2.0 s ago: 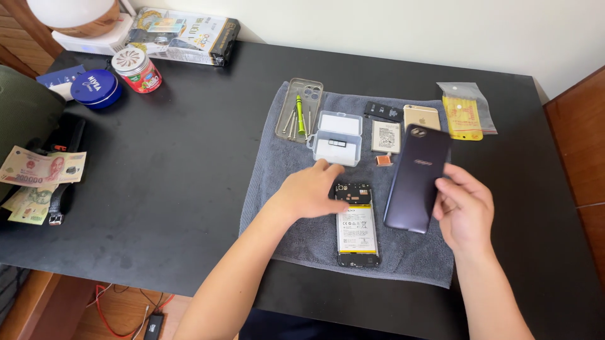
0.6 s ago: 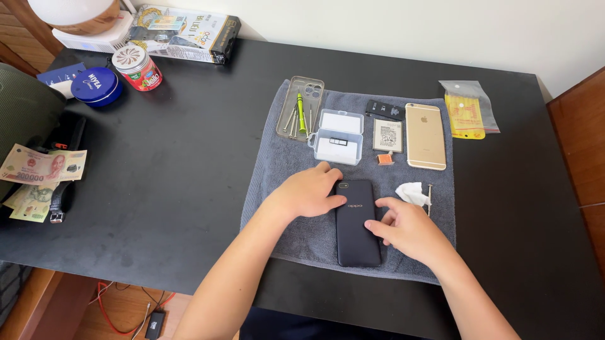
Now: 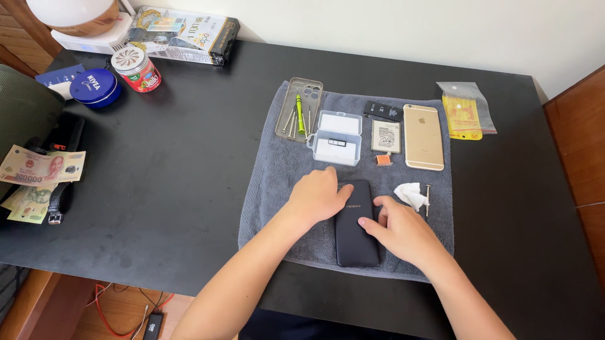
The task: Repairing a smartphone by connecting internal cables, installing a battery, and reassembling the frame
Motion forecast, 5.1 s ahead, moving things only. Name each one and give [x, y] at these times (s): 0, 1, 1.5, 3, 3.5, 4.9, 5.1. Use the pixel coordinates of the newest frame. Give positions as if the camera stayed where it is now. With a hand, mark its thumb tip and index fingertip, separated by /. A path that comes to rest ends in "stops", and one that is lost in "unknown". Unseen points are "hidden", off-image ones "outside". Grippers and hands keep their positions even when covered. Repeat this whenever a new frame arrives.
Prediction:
black smartphone body: [356, 225] [363, 212] [373, 200] [378, 214] [371, 196] [367, 207] [366, 207]
dark phone back cover: [356, 224] [363, 212] [371, 204] [378, 216] [369, 197] [365, 209] [364, 209]
left hand: [348, 185]/[331, 188] [361, 181]/[363, 166] [374, 202]/[376, 189] [374, 219]/[372, 213] [350, 192]/[350, 181] [348, 205]/[344, 198] [350, 203]/[351, 196]
right hand: [363, 223]/[376, 206] [375, 201]/[371, 183] [390, 205]/[387, 194] [382, 224]/[382, 208] [382, 210]/[386, 203] [378, 210]/[376, 204] [378, 207]/[377, 203]

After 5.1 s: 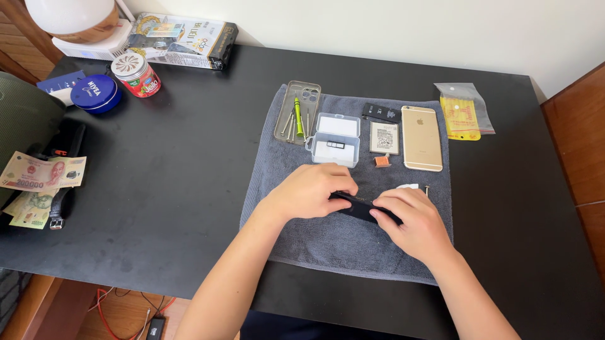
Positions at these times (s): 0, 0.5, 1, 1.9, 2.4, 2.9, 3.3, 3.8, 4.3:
black smartphone body: [365, 208] [365, 208] [363, 208] [362, 213] [361, 213] [365, 207] [371, 197] [365, 219] [377, 206]
dark phone back cover: [363, 210] [364, 209] [362, 209] [361, 213] [361, 214] [365, 208] [369, 200] [374, 203] [379, 206]
left hand: [348, 204]/[349, 198] [349, 201]/[349, 197] [347, 200]/[347, 197] [350, 213]/[339, 210] [351, 211]/[337, 212] [349, 199]/[353, 190] [365, 189]/[343, 163] [360, 194]/[353, 159] [376, 200]/[371, 166]
right hand: [377, 208]/[375, 204] [378, 210]/[374, 200] [377, 211]/[375, 200] [369, 218]/[371, 211] [369, 218]/[371, 213] [382, 208]/[382, 195] [381, 204]/[384, 195] [375, 238]/[367, 208] [373, 230]/[382, 178]

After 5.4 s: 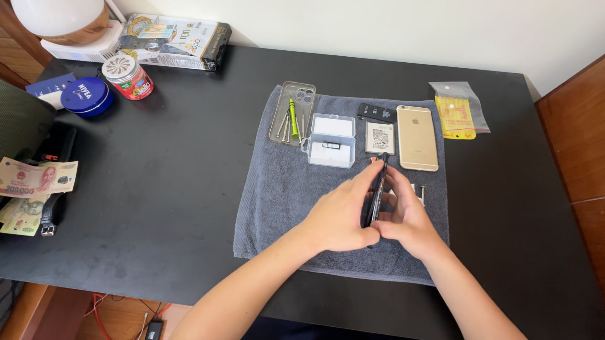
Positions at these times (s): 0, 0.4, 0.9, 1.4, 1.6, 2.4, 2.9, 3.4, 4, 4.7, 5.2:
black smartphone body: [376, 198] [380, 192] [383, 200] [381, 203] [383, 203] [388, 206] [387, 207] [385, 206] [380, 200] stops
dark phone back cover: [378, 198] [382, 192] [385, 201] [383, 204] [385, 204] [389, 208] [387, 208] [386, 207] [381, 201] stops
left hand: [371, 232]/[379, 160] [370, 226]/[381, 166] [366, 228]/[385, 188] [370, 219]/[378, 204] [370, 219]/[376, 209] [368, 226]/[391, 202] [374, 216]/[379, 214] [372, 212]/[374, 214] [362, 214]/[360, 216] [364, 211]/[367, 213] [361, 210]/[357, 215]
right hand: [372, 228]/[384, 166] [374, 224]/[390, 165] [381, 211]/[403, 170] [377, 216]/[401, 171] [385, 210]/[405, 169] [390, 220]/[409, 170] [382, 225]/[403, 172] [373, 225]/[398, 172] [361, 226]/[400, 171] [367, 224]/[404, 165] [363, 228]/[402, 169]

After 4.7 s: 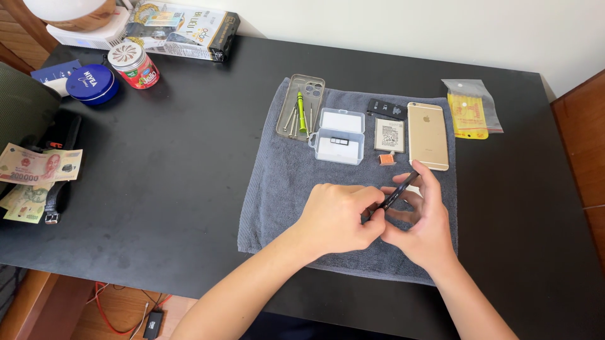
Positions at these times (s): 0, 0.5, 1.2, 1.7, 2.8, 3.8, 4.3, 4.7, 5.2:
black smartphone body: [391, 198] [388, 199] [390, 200] [400, 203] [423, 232] [374, 207] [372, 212] [377, 205] [378, 211]
left hand: [374, 209]/[376, 211] [370, 208]/[366, 213] [375, 212]/[369, 215] [385, 207]/[382, 208] [414, 239]/[401, 220] [364, 211]/[343, 205] [367, 218]/[346, 212] [377, 211]/[370, 198] [390, 225]/[392, 208]
right hand: [375, 223]/[415, 163] [370, 227]/[413, 168] [374, 218]/[418, 165] [393, 215]/[408, 194] [423, 242]/[435, 224] [393, 210]/[385, 204] [382, 217]/[378, 209] [392, 212]/[386, 203] [385, 217]/[383, 209]

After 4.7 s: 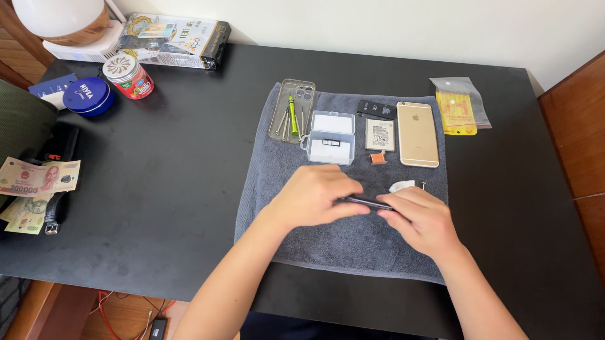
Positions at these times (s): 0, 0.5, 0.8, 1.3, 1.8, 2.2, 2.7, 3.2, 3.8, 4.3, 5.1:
black smartphone body: [369, 203] [369, 209] [385, 214] [387, 219] [382, 192] [382, 201] [375, 189] [391, 215] [385, 222] [378, 218] [369, 221]
left hand: [367, 209]/[361, 196] [380, 221]/[381, 205] [385, 219]/[388, 210] [389, 226]/[388, 214] [370, 197]/[363, 187] [370, 205]/[365, 199] [366, 194]/[359, 184] [390, 223]/[386, 207] [381, 223]/[364, 221] [373, 214]/[354, 224] [356, 229]/[347, 222]
right hand: [384, 210]/[378, 201] [378, 215]/[375, 207] [392, 216]/[389, 201] [395, 223]/[387, 213] [409, 205]/[416, 184] [395, 204]/[391, 199] [395, 205]/[400, 197] [385, 221]/[383, 211] [383, 223]/[381, 217] [380, 220]/[376, 216] [387, 199]/[380, 199]

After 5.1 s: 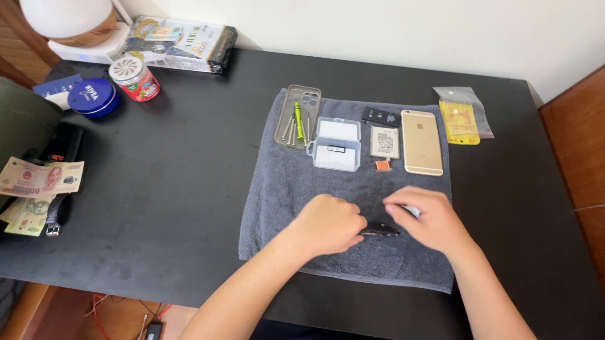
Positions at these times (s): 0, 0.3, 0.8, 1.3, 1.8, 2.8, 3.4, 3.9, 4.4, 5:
small SIM card tray: [337, 149] [337, 149] [337, 149] [335, 158] [337, 157] [406, 192] [401, 211] [389, 223] stops
right hand: [391, 208]/[383, 207] [354, 162]/[353, 159] [347, 153]/[348, 155] [347, 161]/[347, 159] [347, 160]/[345, 156] [413, 202]/[415, 195] [411, 211]/[406, 212] [400, 217]/[392, 225] [399, 219]/[390, 226] [397, 223]/[387, 231]

